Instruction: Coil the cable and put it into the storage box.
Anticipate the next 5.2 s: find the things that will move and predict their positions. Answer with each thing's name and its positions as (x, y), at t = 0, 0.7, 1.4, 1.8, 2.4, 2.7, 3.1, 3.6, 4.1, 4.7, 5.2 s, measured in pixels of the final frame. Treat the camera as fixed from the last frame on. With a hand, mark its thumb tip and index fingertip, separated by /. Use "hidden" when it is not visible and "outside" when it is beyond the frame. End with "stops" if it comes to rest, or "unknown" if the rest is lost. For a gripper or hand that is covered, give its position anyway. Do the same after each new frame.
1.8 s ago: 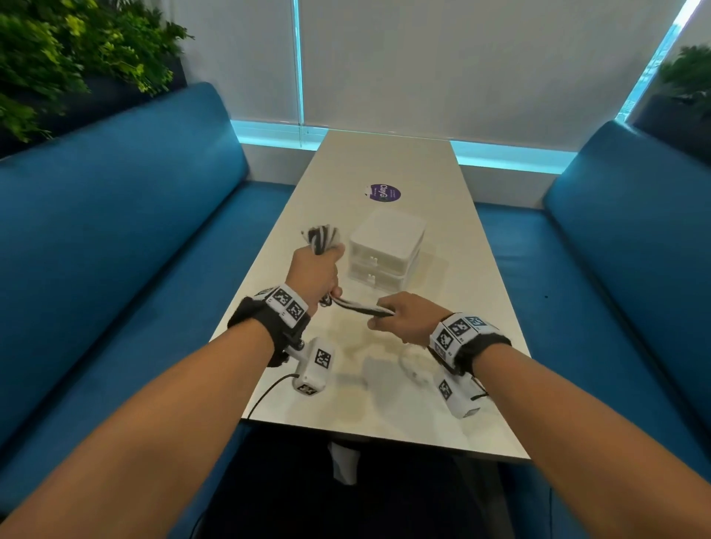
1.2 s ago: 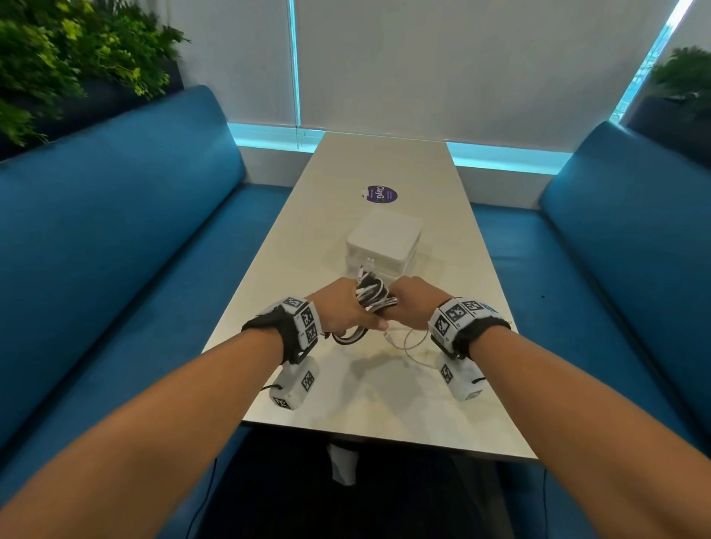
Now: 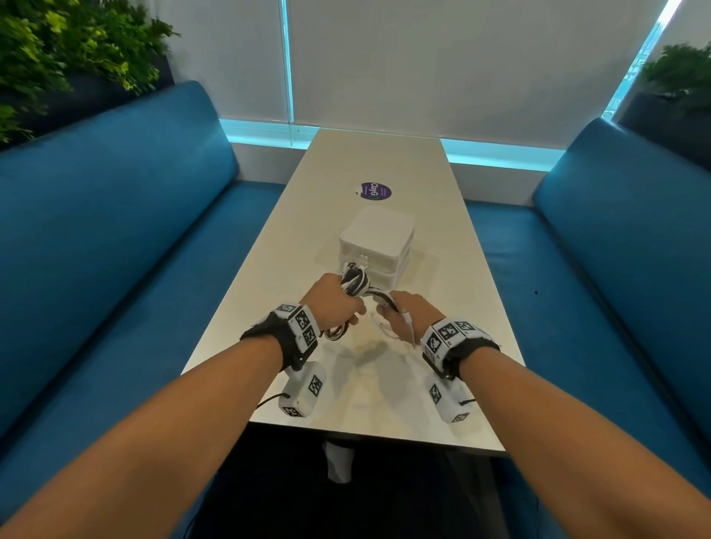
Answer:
bundle of black and white cables: (352, 291) (357, 294) (343, 270) (342, 272) (354, 287) (371, 309) (364, 318) (356, 302) (354, 286) (365, 309) (354, 307)
left hand: (364, 306)/(360, 304) (386, 296)/(381, 294) (358, 273)/(358, 276) (364, 277)/(361, 278) (372, 299)/(358, 298) (383, 343)/(372, 313) (352, 343)/(349, 326) (352, 320)/(349, 312) (362, 305)/(357, 302) (369, 335)/(363, 330) (371, 332)/(364, 330)
right hand: (378, 307)/(383, 317) (374, 300)/(375, 286) (357, 315)/(363, 277) (353, 324)/(357, 326) (362, 333)/(369, 323) (368, 345)/(379, 314) (366, 351)/(380, 321) (340, 357)/(362, 311) (363, 334)/(369, 315) (364, 334)/(374, 327) (367, 318)/(376, 312)

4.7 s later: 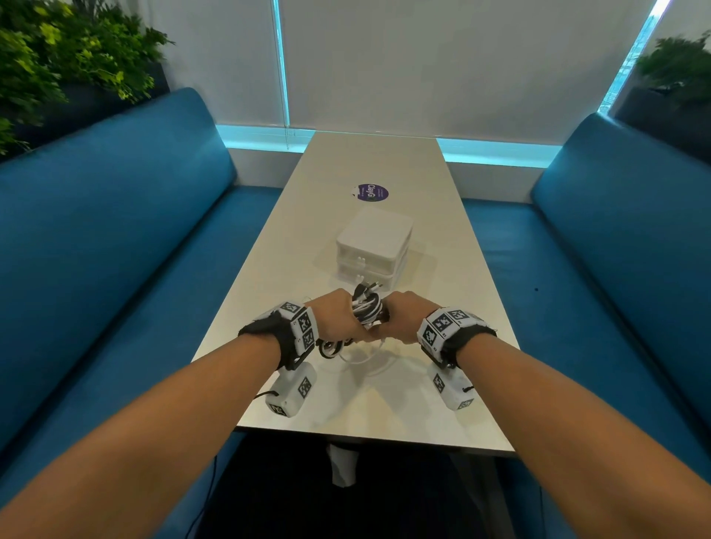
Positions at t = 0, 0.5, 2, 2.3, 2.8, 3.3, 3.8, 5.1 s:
bundle of black and white cables: (363, 311) (351, 310) (329, 287) (337, 302) (348, 304) (322, 287) (365, 331) (365, 324)
left hand: (368, 337)/(361, 333) (369, 334)/(363, 332) (350, 293)/(329, 299) (360, 300)/(350, 313) (368, 313)/(362, 317) (335, 296)/(331, 296) (356, 348)/(353, 334) (348, 327)/(352, 319)
right hand: (363, 337)/(373, 329) (365, 321)/(374, 314) (377, 322)/(366, 326) (358, 317)/(358, 331) (361, 318)/(373, 326) (360, 346)/(373, 364) (395, 319)/(390, 327) (362, 345)/(368, 338)

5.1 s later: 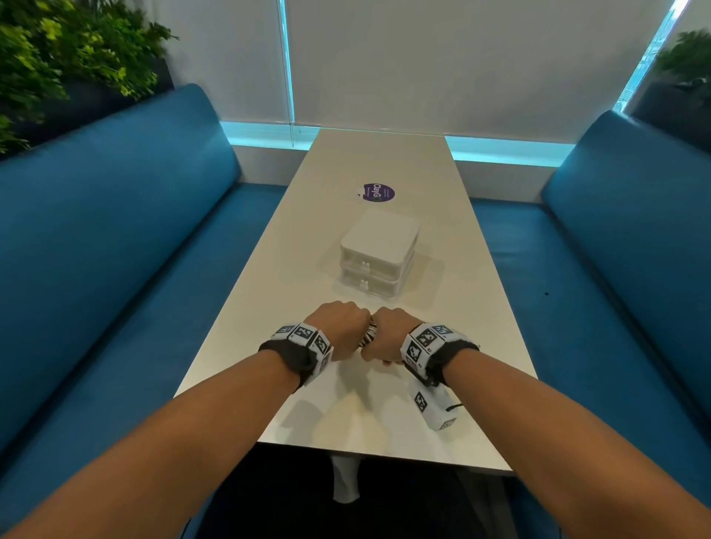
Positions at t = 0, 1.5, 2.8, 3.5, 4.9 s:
bundle of black and white cables: (369, 332) (366, 266) (388, 293) (376, 314) (363, 328)
small white storage box with drawers: (380, 251) (380, 251) (380, 251) (378, 277) (381, 275)
left hand: (351, 336)/(356, 327) (343, 316)/(340, 315) (354, 325)/(346, 331) (345, 333)/(354, 274) (361, 341)/(354, 274)
right hand: (365, 356)/(371, 347) (385, 278)/(381, 267) (407, 305)/(401, 293) (400, 325)/(397, 316) (377, 338)/(382, 341)

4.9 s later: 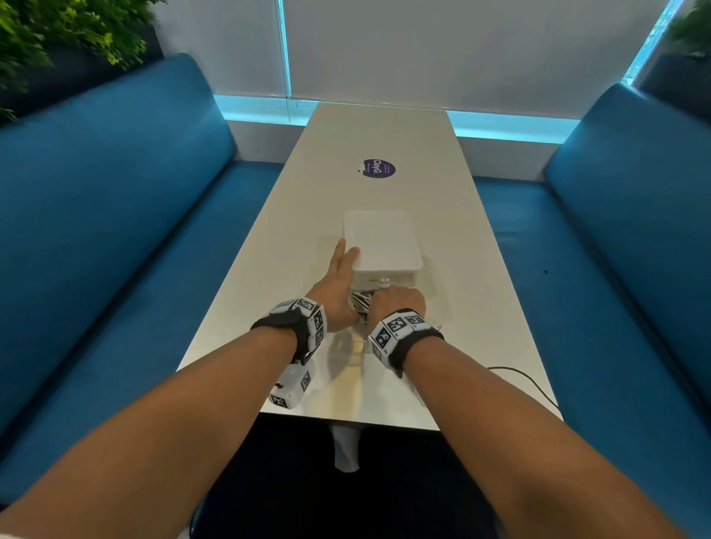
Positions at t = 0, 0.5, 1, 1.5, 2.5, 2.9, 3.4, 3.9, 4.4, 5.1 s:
bundle of black and white cables: (364, 302) (369, 302) (370, 301) (372, 307) (376, 306) (380, 308) stops
left hand: (363, 315)/(356, 248) (361, 302)/(357, 253) (360, 288)/(355, 249) (362, 287)/(354, 236) (363, 290)/(355, 240) (360, 287)/(353, 240) (357, 288)/(356, 241) (363, 322)/(358, 243) (365, 320)/(361, 244) (357, 313)/(365, 248)
right hand: (378, 312)/(384, 316) (372, 305)/(383, 319) (378, 314)/(396, 299) (389, 302)/(394, 305) (397, 299)/(403, 299) (388, 301)/(415, 301) (381, 292)/(408, 315) (386, 296)/(404, 319) (374, 320)/(404, 316) (393, 330)/(417, 323)

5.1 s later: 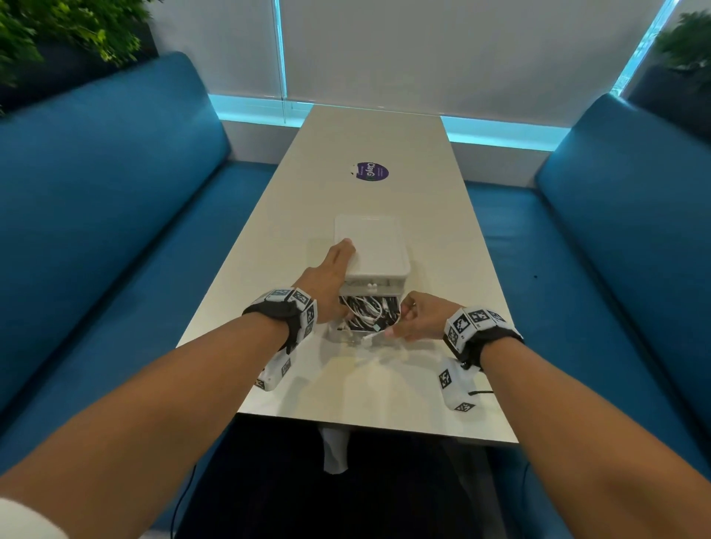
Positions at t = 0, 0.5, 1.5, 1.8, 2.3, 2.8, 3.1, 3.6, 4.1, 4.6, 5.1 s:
clear plastic drawer: (367, 330) (367, 330) (366, 325) (366, 321) (364, 314) (361, 312) (357, 313) (363, 319) (363, 317) (369, 314) (369, 311)
left hand: (346, 315)/(356, 251) (353, 318)/(357, 248) (340, 284)/(350, 241) (341, 283)/(350, 242) (348, 278)/(361, 246) (350, 279)/(361, 247) (353, 284)/(361, 249) (349, 287)/(362, 252) (347, 287)/(362, 255) (348, 317)/(361, 255) (344, 304)/(362, 260)
right hand: (382, 332)/(406, 325) (375, 330)/(395, 329) (354, 320)/(394, 320) (356, 309)/(390, 311) (378, 296)/(394, 312) (333, 305)/(398, 298) (337, 308)/(402, 302) (365, 307)/(387, 310) (364, 307)/(393, 292) (384, 325)/(395, 299) (386, 319)/(398, 303)

